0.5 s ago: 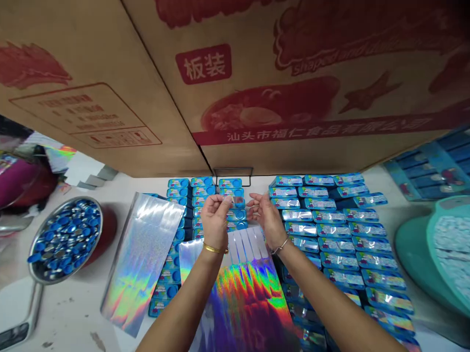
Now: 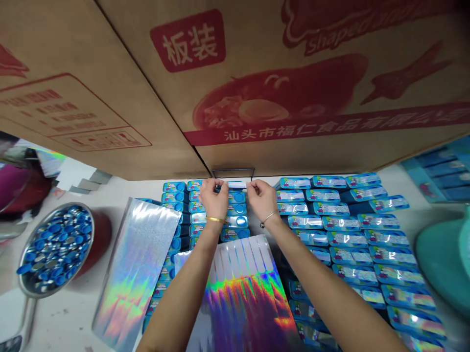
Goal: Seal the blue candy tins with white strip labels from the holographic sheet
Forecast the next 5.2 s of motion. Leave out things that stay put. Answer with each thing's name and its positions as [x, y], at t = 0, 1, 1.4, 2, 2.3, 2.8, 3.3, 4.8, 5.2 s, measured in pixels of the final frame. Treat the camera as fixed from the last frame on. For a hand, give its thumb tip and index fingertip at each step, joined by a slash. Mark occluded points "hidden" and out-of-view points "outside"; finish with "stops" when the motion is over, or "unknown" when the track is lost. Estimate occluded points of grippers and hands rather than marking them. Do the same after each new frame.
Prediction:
holographic strip label: hidden hidden hidden [207, 269] [235, 218] [237, 198] [234, 201] hidden hidden
holographic strip label: hidden hidden hidden hidden hidden hidden hidden [219, 272] [213, 263]
left hand: [226, 183]/[225, 186] [216, 220]/[217, 220] [206, 260]/[207, 258] [194, 268]/[186, 273] [222, 215]/[220, 220] [228, 197]/[223, 195] [213, 211]/[212, 206] [208, 269]/[206, 273] [192, 271]/[187, 257]
right hand: [247, 183]/[248, 192] [241, 226]/[237, 219] [219, 255]/[220, 257] [228, 263]/[221, 265] [246, 215]/[250, 226] [249, 197]/[247, 200] [242, 224]/[239, 210] [229, 271]/[235, 282] [236, 271]/[238, 246]

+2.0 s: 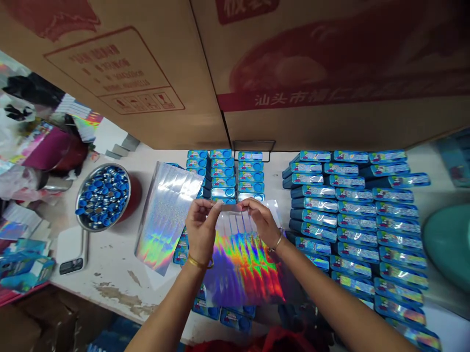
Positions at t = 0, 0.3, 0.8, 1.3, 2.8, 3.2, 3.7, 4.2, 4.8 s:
holographic strip label: [229, 207] [253, 175] [254, 164] [251, 164] hidden hidden hidden hidden hidden
holographic strip label: hidden hidden hidden hidden hidden hidden hidden [196, 244] [251, 182]
left hand: [219, 206]/[212, 210] [241, 173]/[238, 178] [245, 162]/[241, 160] [232, 172]/[231, 168] [226, 214]/[224, 218] [211, 219]/[207, 209] [203, 226]/[207, 220] [185, 246]/[179, 249] [240, 181]/[238, 184]
right hand: [246, 207]/[238, 211] [263, 174]/[265, 184] [265, 164]/[262, 167] [258, 183]/[255, 173] [244, 217]/[248, 226] [248, 221]/[251, 203] [210, 216]/[212, 221] [208, 219]/[208, 219] [263, 181]/[263, 192]

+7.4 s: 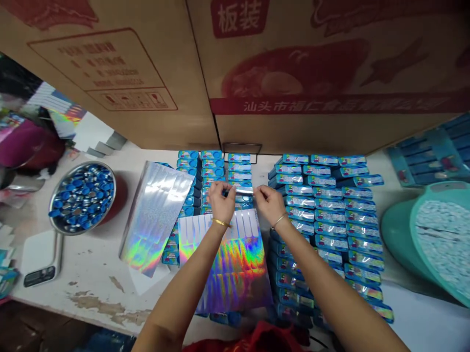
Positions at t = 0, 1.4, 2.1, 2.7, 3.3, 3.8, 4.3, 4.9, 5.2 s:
holographic label sheet: [226, 262] [228, 279] outside hidden outside [204, 298] [188, 266] [196, 262] [194, 259]
holographic strip label: hidden hidden hidden hidden hidden hidden hidden [215, 243] [244, 218]
left hand: [233, 187]/[232, 190] [192, 280]/[183, 267] unknown
right hand: [254, 189]/[255, 199] [262, 268]/[266, 234] outside unknown

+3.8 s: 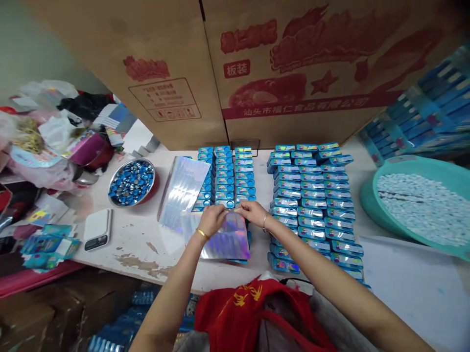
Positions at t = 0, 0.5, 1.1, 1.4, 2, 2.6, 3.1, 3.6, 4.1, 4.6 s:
holographic label sheet: [219, 237] [208, 218] [213, 215] stops
holographic strip label: hidden hidden [226, 191] [244, 177] [249, 171] [247, 172] hidden hidden hidden hidden
holographic strip label: hidden hidden hidden hidden hidden hidden hidden hidden [240, 187] [251, 179]
left hand: [228, 212]/[227, 214] [232, 196]/[234, 194] [224, 188]/[220, 192] [238, 174]/[232, 178] [243, 170]/[242, 172] [243, 172]/[235, 165] [230, 193]/[231, 192] [231, 200]/[232, 200] [234, 183]/[229, 187] [244, 178]/[242, 180]
right hand: [232, 211]/[238, 214] [234, 194]/[236, 199] [238, 188]/[238, 193] [251, 177]/[245, 182] [256, 170]/[256, 177] [251, 178]/[249, 174] [233, 205]/[233, 201] [233, 206]/[234, 202] [248, 190]/[244, 193] [258, 180]/[258, 185]

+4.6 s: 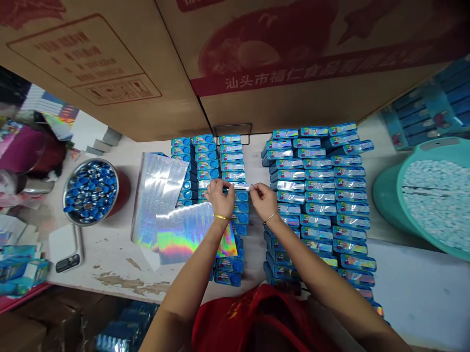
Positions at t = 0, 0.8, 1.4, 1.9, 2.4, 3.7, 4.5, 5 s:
holographic label sheet: [192, 233] [194, 235] [195, 235] [192, 236] [192, 236] [178, 243] [180, 247] [176, 243]
holographic strip label: hidden hidden hidden [221, 225] [242, 198] [235, 202] hidden hidden
holographic strip label: hidden hidden hidden hidden hidden hidden [181, 255] [234, 224]
left hand: [232, 185]/[230, 188] [213, 190]/[215, 185] [212, 220]/[216, 218] [214, 219]/[208, 222] [234, 196]/[233, 198] [179, 216]/[176, 208] [180, 253]/[177, 255] [224, 218]/[222, 221]
right hand: [251, 188]/[251, 194] [225, 214]/[220, 205] [220, 223]/[217, 217] [233, 227]/[231, 228] [253, 197]/[255, 207] [204, 230]/[196, 218] [198, 232]/[194, 223] [244, 222]/[245, 230]

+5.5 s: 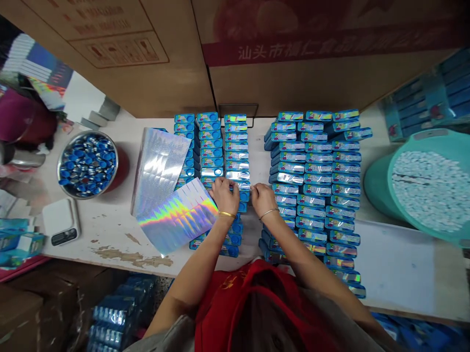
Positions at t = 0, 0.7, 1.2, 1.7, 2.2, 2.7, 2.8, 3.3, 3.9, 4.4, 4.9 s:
holographic label sheet: [178, 216] [178, 216] [164, 229] [183, 208] [175, 208] [175, 204] [175, 204] [175, 204] [175, 204] [184, 203] [168, 212]
holographic strip label: [244, 186] [234, 190] hidden hidden hidden hidden hidden hidden hidden hidden hidden
holographic strip label: hidden hidden hidden hidden hidden [223, 206] [236, 202] [243, 197] [237, 198] hidden hidden
left hand: [236, 185]/[233, 183] [188, 188]/[190, 182] [148, 220]/[148, 225] [175, 185]/[178, 181] [182, 203]/[183, 202] [213, 205]/[209, 207] [226, 201]/[225, 204] [235, 196]/[233, 194] [204, 190]/[205, 183] [176, 187]/[181, 182] [180, 220]/[177, 223]
right hand: [253, 187]/[251, 191] [215, 200]/[207, 189] [175, 212]/[172, 197] [189, 193]/[184, 183] [191, 191]/[184, 181] [229, 207]/[232, 213] [245, 202]/[247, 210] [253, 197]/[251, 200] [245, 199]/[246, 203] [191, 191]/[188, 183] [205, 190]/[201, 188]

